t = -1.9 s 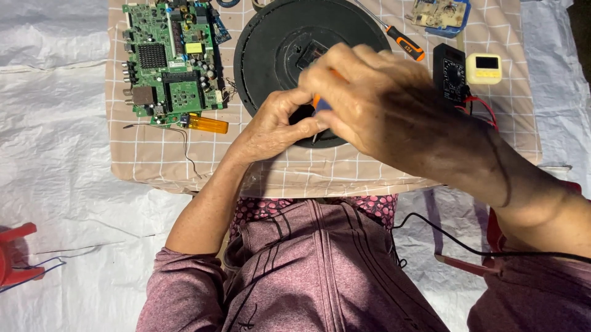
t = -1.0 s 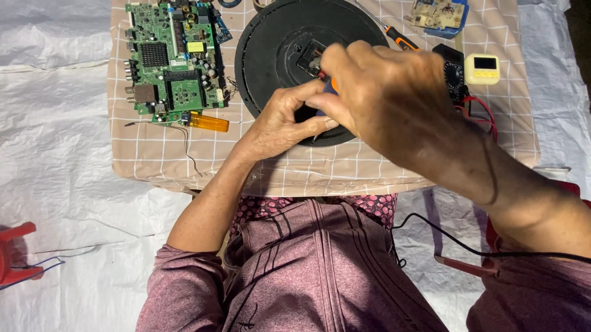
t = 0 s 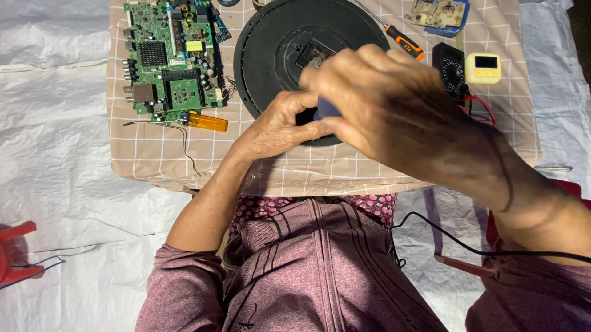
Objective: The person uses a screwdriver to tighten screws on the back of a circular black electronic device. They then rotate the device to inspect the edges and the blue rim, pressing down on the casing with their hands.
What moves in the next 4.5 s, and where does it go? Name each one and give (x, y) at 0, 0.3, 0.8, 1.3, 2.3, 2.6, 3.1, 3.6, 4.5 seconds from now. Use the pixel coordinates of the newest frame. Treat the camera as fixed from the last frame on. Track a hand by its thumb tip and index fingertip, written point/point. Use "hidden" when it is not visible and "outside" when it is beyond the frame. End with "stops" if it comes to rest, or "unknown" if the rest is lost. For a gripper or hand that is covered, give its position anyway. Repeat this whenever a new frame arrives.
blue and orange screwdriver: (323, 111) (320, 113) (326, 110) (326, 112) (327, 109) (324, 112) (323, 109) (317, 110) (307, 102)
left hand: (335, 127)/(346, 110) (331, 127)/(336, 116) (330, 125)/(341, 104) (330, 127)/(337, 91) (332, 123)/(337, 101) (327, 122)/(339, 100) (332, 131)/(333, 109) (332, 134)/(329, 94) (316, 80)/(299, 56)
right hand: (327, 124)/(312, 81) (333, 117)/(317, 93) (325, 125)/(322, 83) (351, 115)/(304, 101) (351, 102)/(309, 93) (349, 109)/(304, 97) (322, 121)/(340, 95) (354, 102)/(356, 95) (344, 117)/(342, 112)

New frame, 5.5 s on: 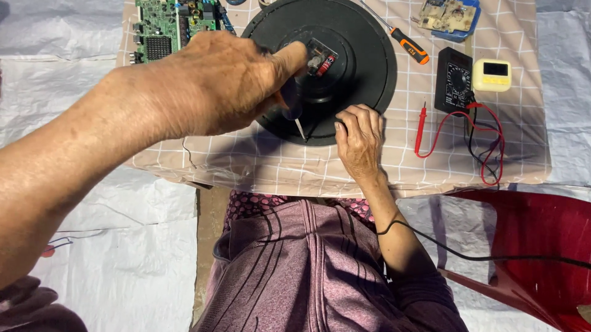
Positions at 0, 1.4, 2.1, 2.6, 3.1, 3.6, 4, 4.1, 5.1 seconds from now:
blue and orange screwdriver: (291, 106) (306, 116) (299, 115) (310, 113) (295, 108) (296, 103) (298, 100) (303, 97) (310, 102)
left hand: (283, 101)/(275, 75) (313, 99)/(313, 78) (309, 104)/(303, 70) (324, 125)/(309, 98) (305, 111)/(285, 106) (313, 118)/(318, 107) (312, 116)/(317, 113) (316, 117)/(317, 118) (316, 120)/(303, 123)
right hand: (340, 121)/(338, 116) (339, 121)/(338, 116) (339, 120)/(337, 117) (273, 94)/(325, 76) (287, 90)/(312, 78) (303, 94)/(306, 84) (295, 100)/(300, 80) (273, 101)/(326, 65) (295, 101)/(325, 68)

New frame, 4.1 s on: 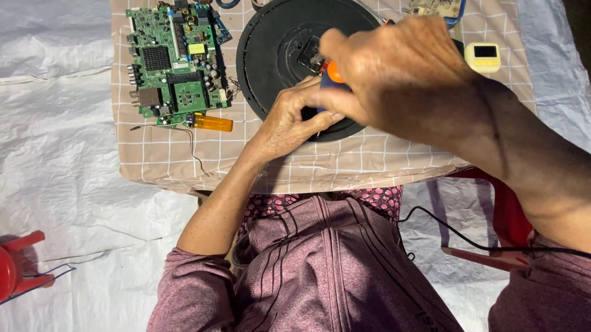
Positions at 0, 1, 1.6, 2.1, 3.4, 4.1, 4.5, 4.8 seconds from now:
left hand: (342, 112)/(341, 114) (343, 115)/(328, 119) (346, 117)/(337, 119) (350, 116)/(358, 106) (346, 121)/(350, 108) (339, 122)/(348, 108) stops
right hand: (302, 100)/(353, 60) (323, 98)/(353, 64) (342, 98)/(342, 84) (316, 94)/(362, 70) (344, 88)/(332, 94) (306, 98)/(354, 73) (306, 95)/(341, 75) (321, 115)/(336, 71)

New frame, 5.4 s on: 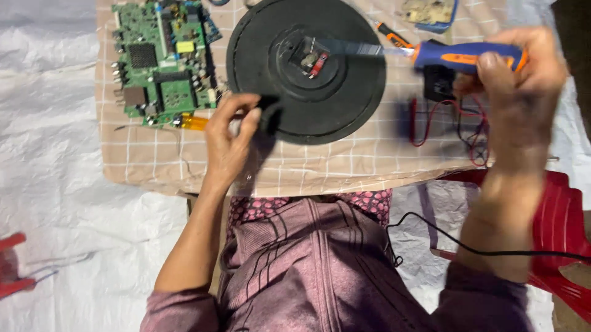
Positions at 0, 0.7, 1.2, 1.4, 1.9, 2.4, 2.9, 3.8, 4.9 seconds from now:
blue and orange screwdriver: (429, 53) (386, 47) (381, 43) (385, 38) (389, 50) stops
left hand: (256, 110)/(260, 101) (271, 130)/(252, 106) (256, 112)/(231, 91) (256, 101)/(227, 78) (249, 81)/(225, 59) (249, 80)/(227, 56) (233, 82)/(230, 76) (241, 72)/(233, 70) (227, 23)/(232, 25)
right hand: (476, 63)/(487, 47) (398, 68)/(408, 52) (388, 64)/(396, 49) (384, 62)/(395, 63) (371, 76)/(384, 84) (375, 84)/(384, 84) (375, 82)/(385, 78) (388, 88)/(393, 81) (374, 128)/(390, 107)

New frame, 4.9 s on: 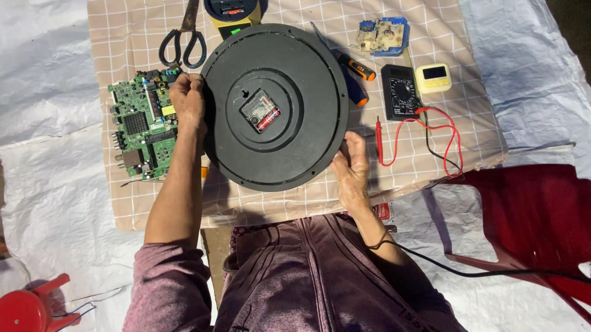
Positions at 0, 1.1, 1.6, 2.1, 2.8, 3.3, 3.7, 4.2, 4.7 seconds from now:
round black clock with blue rim: (272, 108) (277, 107) (279, 109) (280, 110) (277, 114) (266, 121) (254, 127) (263, 130) (273, 132)
left hand: (198, 80)/(202, 81) (215, 59)/(213, 69) (220, 57)/(219, 68) (202, 84)/(197, 79) (219, 185)/(223, 175) (226, 190)/(217, 173) (221, 190)/(201, 168) (216, 182)/(204, 162) (235, 187)/(198, 166)
right hand: (335, 156)/(346, 135) (344, 146)/(346, 130) (337, 97)/(352, 90) (338, 96)/(354, 92) (343, 88)/(355, 84) (327, 106)/(327, 101) (313, 114)/(309, 104) (318, 131)/(316, 122) (329, 131)/(322, 122)

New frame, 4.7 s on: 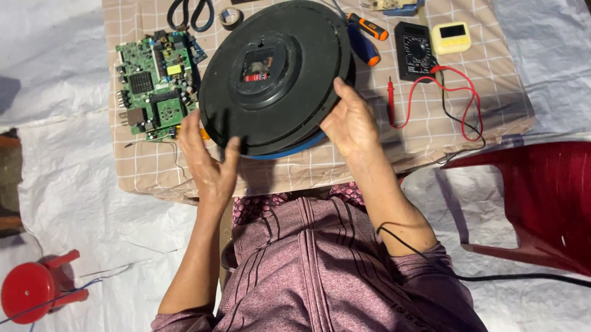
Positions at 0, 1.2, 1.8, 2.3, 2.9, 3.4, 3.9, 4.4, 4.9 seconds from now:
round black clock with blue rim: (275, 79) (289, 78) (293, 74) (294, 64) (280, 60) (273, 54) (272, 54) (286, 78) (285, 86)
left hand: (235, 137)/(195, 109) (327, 130)/(327, 126) (312, 121)/(308, 114) (296, 106)/(284, 96) (258, 88)/(252, 78) (236, 77)/(229, 63) (241, 86)/(240, 72) (304, 129)/(300, 116) (317, 139)/(317, 131)
right hand: (335, 76)/(327, 69) (365, 81)/(360, 67) (344, 90)/(353, 86) (323, 87)/(336, 86) (333, 69)/(337, 54) (339, 37)/(330, 10) (332, 28)/(322, 3) (346, 64)/(337, 51) (344, 71)/(337, 64)

